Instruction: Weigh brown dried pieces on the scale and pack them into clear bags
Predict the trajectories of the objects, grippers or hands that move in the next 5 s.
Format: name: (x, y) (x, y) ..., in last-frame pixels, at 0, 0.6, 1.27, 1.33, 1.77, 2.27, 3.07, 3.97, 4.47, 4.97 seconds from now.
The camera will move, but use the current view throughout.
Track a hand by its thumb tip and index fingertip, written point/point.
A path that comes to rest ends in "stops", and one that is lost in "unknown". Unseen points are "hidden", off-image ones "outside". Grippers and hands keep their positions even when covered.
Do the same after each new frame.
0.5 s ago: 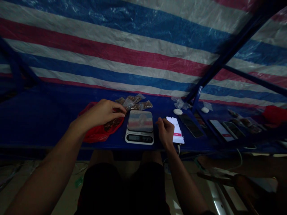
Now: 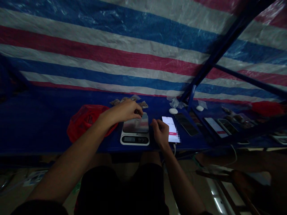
portion of brown dried pieces: (137, 112) (138, 114) (137, 120) stops
left hand: (140, 116)/(143, 117) (140, 118)/(144, 117) (137, 115)/(141, 115) (135, 114)/(139, 115) (133, 113)/(135, 115) (113, 119)/(115, 122) (109, 121)/(113, 123) (140, 117)/(143, 118) (141, 116)/(144, 119) (133, 112)/(136, 114)

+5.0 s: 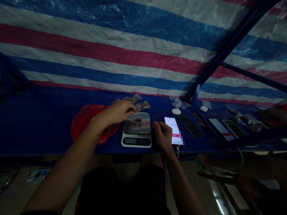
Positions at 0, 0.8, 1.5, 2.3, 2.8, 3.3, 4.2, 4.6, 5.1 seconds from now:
left hand: (134, 113)/(137, 115) (136, 114)/(138, 116) (112, 128)/(117, 126) (116, 126)/(119, 128) (114, 124)/(117, 126) (134, 116)/(137, 118) (115, 114)/(120, 116) (107, 120)/(113, 118) (107, 119)/(111, 120)

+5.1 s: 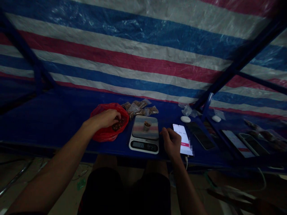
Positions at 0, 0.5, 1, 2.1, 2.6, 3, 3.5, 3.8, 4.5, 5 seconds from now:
left hand: (117, 120)/(120, 122) (124, 115)/(128, 116) (148, 122)/(152, 126) (115, 123)/(118, 123) (114, 121)/(117, 124) (113, 130)/(120, 129) (114, 125)/(120, 127) (119, 120)/(124, 121) (120, 121)/(123, 120) (145, 120)/(150, 121)

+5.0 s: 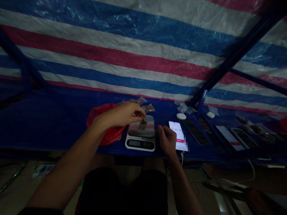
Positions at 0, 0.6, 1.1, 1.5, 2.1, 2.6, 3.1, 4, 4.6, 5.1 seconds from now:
red plastic bag: (105, 123) (105, 123) (105, 123) (105, 123) (105, 123) (102, 124) (96, 123) (96, 126) (100, 124) (100, 124)
left hand: (140, 118)/(145, 119) (144, 121)/(148, 123) (142, 121)/(148, 122) (144, 120)/(149, 120) (125, 129)/(126, 123) (90, 136)/(103, 142) (81, 130)/(90, 137) (106, 138)/(110, 136) (105, 136)/(109, 139) (107, 133)/(111, 135)
right hand: (158, 125)/(156, 135) (158, 125)/(156, 135) (158, 125)/(156, 135) (158, 126)/(156, 135) (159, 126)/(157, 135) (128, 137)/(123, 138) (109, 136)/(105, 137) (111, 128)/(109, 134) (143, 117)/(138, 117) (145, 119)/(141, 121)

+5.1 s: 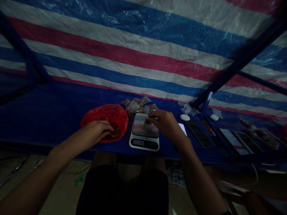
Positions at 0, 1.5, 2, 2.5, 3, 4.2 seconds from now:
left hand: (111, 130)/(115, 133) (116, 130)/(119, 130) (117, 130)/(119, 130) (133, 120)/(135, 119) (141, 117)/(146, 118) (112, 128)/(117, 129)
right hand: (150, 118)/(146, 120) (152, 119)/(149, 118) (156, 118)/(151, 115) (153, 123)/(151, 121) (156, 121)/(155, 119) (123, 121)/(118, 123)

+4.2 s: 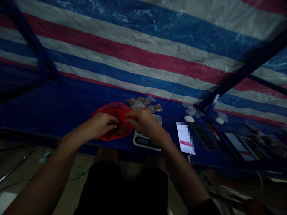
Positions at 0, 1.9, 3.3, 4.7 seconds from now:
small clear plastic bag: hidden (140, 103) (144, 113) (142, 109)
portion of brown dried pieces: hidden (153, 121) (149, 115) (137, 113)
left hand: (116, 125)/(121, 126) (144, 107)/(140, 100) (145, 120)/(151, 107) (142, 117)/(143, 102)
right hand: (128, 119)/(123, 121) (159, 126)/(158, 118) (151, 119)/(149, 115) (147, 113)/(136, 105)

